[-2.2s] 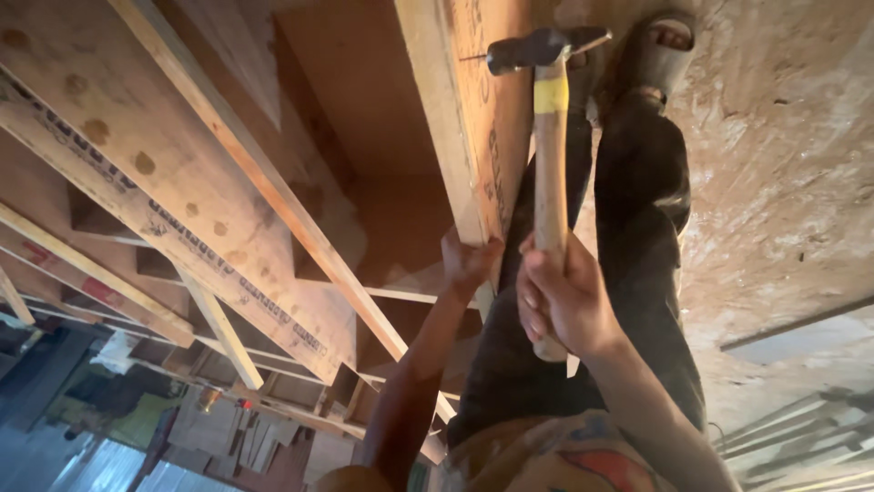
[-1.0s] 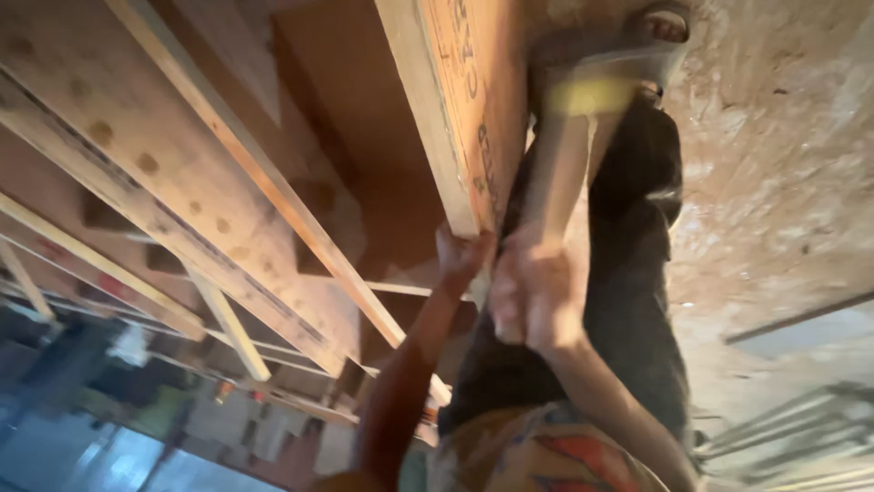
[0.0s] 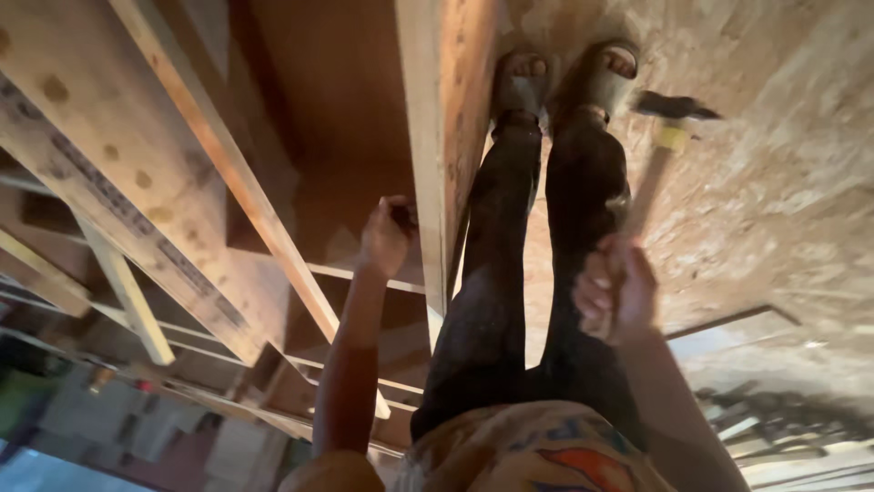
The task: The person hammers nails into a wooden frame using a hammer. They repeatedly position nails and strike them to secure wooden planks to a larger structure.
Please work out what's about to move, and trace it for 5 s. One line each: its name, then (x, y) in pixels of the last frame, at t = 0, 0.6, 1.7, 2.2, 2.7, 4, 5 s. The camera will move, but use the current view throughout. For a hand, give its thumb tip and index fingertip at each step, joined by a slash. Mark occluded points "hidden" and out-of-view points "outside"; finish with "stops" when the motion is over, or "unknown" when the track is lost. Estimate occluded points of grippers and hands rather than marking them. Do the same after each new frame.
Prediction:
hammer with yellow-taped wooden handle: (647, 191) (657, 231) (517, 256) (496, 246) (525, 251) (640, 299) (560, 254)
bunch of small dark nails: (403, 216) (413, 269) hidden hidden hidden hidden hidden
left hand: (383, 197)/(406, 199) (396, 264)/(424, 262) (445, 180)/(457, 174) (444, 172)/(467, 146) (447, 173)/(469, 135) (442, 249)/(432, 232) (444, 252)/(435, 237)
right hand: (631, 240)/(606, 246) (674, 233)/(653, 258) (497, 288)/(489, 294) (480, 296)/(472, 305) (495, 301)/(485, 305) (558, 328)/(540, 315) (502, 302)/(485, 298)

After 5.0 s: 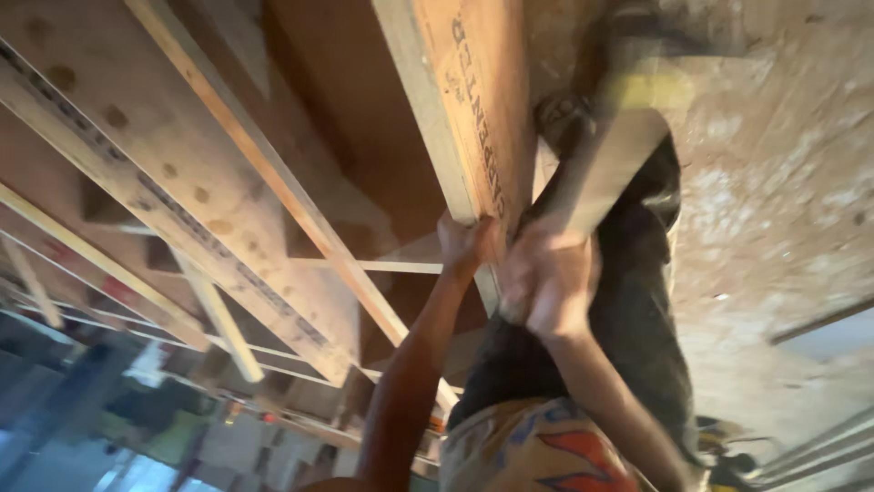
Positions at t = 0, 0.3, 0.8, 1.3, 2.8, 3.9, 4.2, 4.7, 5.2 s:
hammer with yellow-taped wooden handle: (615, 157) (532, 193) (652, 210) (573, 236) (565, 265) (683, 290) (622, 283) (549, 277) (599, 280)
bunch of small dark nails: hidden hidden (480, 237) (443, 260) hidden hidden hidden hidden hidden
thin metal nail: hidden hidden hidden hidden (483, 198) (493, 182) (493, 182) hidden hidden
left hand: (489, 218)/(479, 205) (495, 217)/(482, 208) (462, 217)/(471, 211) (438, 256)/(433, 247) (485, 200)/(500, 170) (510, 251)/(503, 244) (507, 252)/(489, 235) (513, 248)/(500, 242) (519, 246)/(495, 235)
right hand: (544, 235)/(524, 239) (524, 250)/(513, 263) (656, 256)/(633, 266) (589, 276)/(576, 287) (547, 322)/(541, 327) (606, 333)/(590, 332) (594, 344)/(568, 339) (574, 327)/(547, 335) (577, 333)/(544, 331)

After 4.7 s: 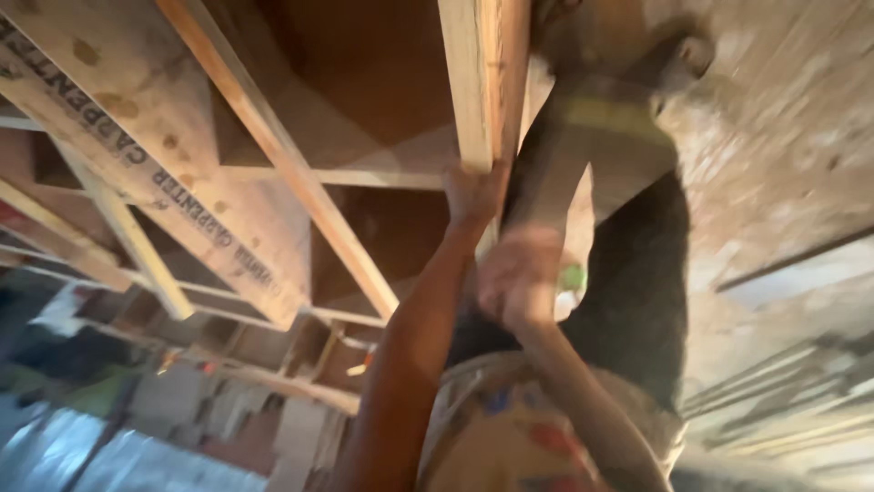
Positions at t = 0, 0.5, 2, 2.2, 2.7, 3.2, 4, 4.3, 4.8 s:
hammer with yellow-taped wooden handle: (567, 171) (635, 170) (625, 216) (646, 246) (642, 267) (611, 262) (575, 246) (553, 247) (563, 242)
bunch of small dark nails: hidden hidden (437, 191) (445, 215) (482, 263) hidden hidden hidden hidden
left hand: (507, 154)/(491, 149) (512, 155)/(482, 143) (425, 187)/(427, 177) (435, 212)/(431, 193) (458, 253)/(480, 254) (475, 259)/(473, 278) (503, 180)/(517, 176) (492, 177)/(521, 155) (492, 171)/(520, 142)
right hand: (595, 231)/(557, 245) (593, 241)/(552, 240) (627, 252)/(598, 272) (643, 281)/(617, 297) (636, 298)/(613, 310) (604, 291)/(584, 302) (562, 284)/(548, 296) (542, 295)/(529, 301) (541, 298)/(533, 303)

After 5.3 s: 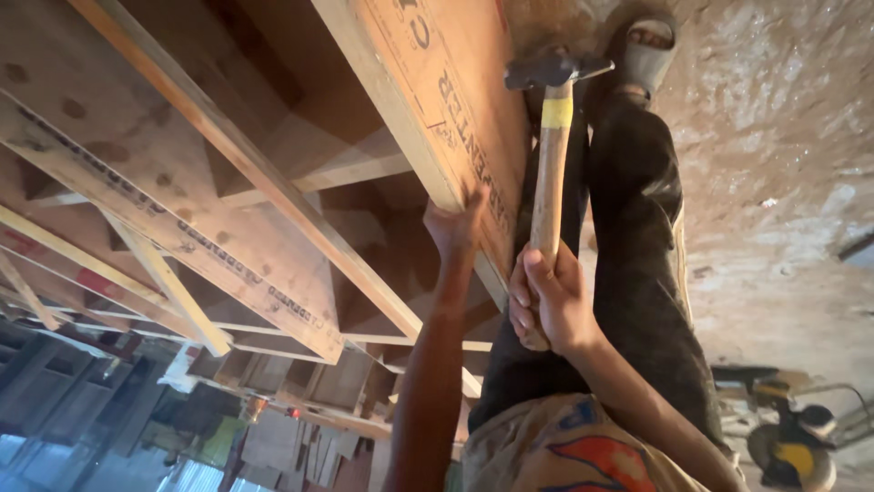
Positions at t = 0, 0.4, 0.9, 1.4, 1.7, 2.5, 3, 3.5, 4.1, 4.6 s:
hammer with yellow-taped wooden handle: (550, 178) (514, 192) (660, 223) (481, 204) (528, 188) (659, 196) (671, 220) (690, 253) (703, 241) (567, 257)
left hand: (477, 184)/(453, 173) (477, 184)/(465, 176) (477, 183)/(464, 177) (478, 185)/(469, 189) (470, 181)/(462, 182) (406, 223)/(418, 223) (577, 292)/(596, 280) (568, 332)/(571, 325) (506, 223)/(500, 220) (476, 221)/(489, 202)
right hand: (536, 244)/(526, 258) (508, 265)/(510, 287) (593, 263)/(544, 279) (504, 242)/(500, 256) (504, 261)/(493, 284) (652, 247)/(641, 272) (687, 241)/(654, 268) (693, 286)/(682, 299) (698, 266)/(683, 286) (571, 302)/(567, 314)

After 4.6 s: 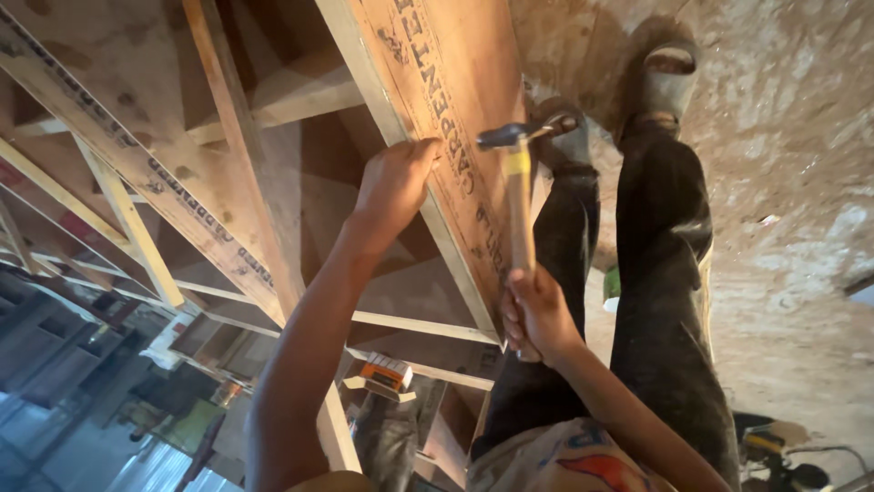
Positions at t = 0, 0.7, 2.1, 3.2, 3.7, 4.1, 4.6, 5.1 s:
hammer with yellow-taped wooden handle: (519, 219) (492, 230) (608, 267) (549, 281) (591, 281) (590, 312) (613, 314) (576, 325)
bunch of small dark nails: hidden hidden hidden hidden (443, 286) (456, 311) (432, 293) (451, 276)
left hand: (422, 164)/(438, 143) (413, 157)/(436, 120) (465, 219)/(458, 208) (464, 229)/(456, 217) (431, 284)/(432, 266) (440, 312)/(444, 307) (409, 285)/(419, 283) (456, 255)/(462, 257)
right hand: (516, 268)/(513, 286) (488, 284)/(493, 299) (555, 289)/(524, 299) (546, 313)/(528, 324) (600, 307)/(574, 321) (599, 339)/(578, 352) (612, 351)/(596, 361) (577, 354)/(563, 362)

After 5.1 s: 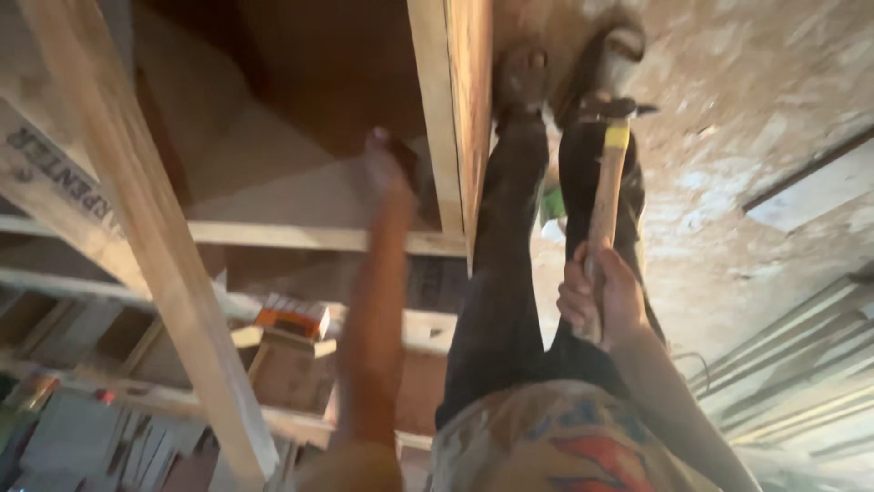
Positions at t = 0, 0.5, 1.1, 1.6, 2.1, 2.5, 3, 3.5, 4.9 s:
hammer with yellow-taped wooden handle: (606, 198) (573, 219) (359, 115) (351, 129) (583, 170) (590, 173) (565, 143) (540, 154) (550, 153)
bunch of small dark nails: (404, 157) (405, 163) (418, 265) (431, 282) (414, 160) hidden hidden hidden hidden
left hand: (413, 124)/(421, 129) (389, 139)/(397, 144) (432, 264)/(436, 251) (443, 277)/(444, 268) (446, 166)/(443, 142) (487, 51)/(511, 21) (490, 33)/outside (490, 35)/(501, 8) (468, 159)/(461, 171)
right hand: (605, 238)/(584, 252) (549, 282)/(552, 287) (398, 108)/(387, 87) (381, 121)/(376, 91) (537, 234)/(543, 222) (550, 227)/(553, 220) (539, 205)/(527, 208) (535, 214)/(529, 216) (549, 215)/(532, 219)

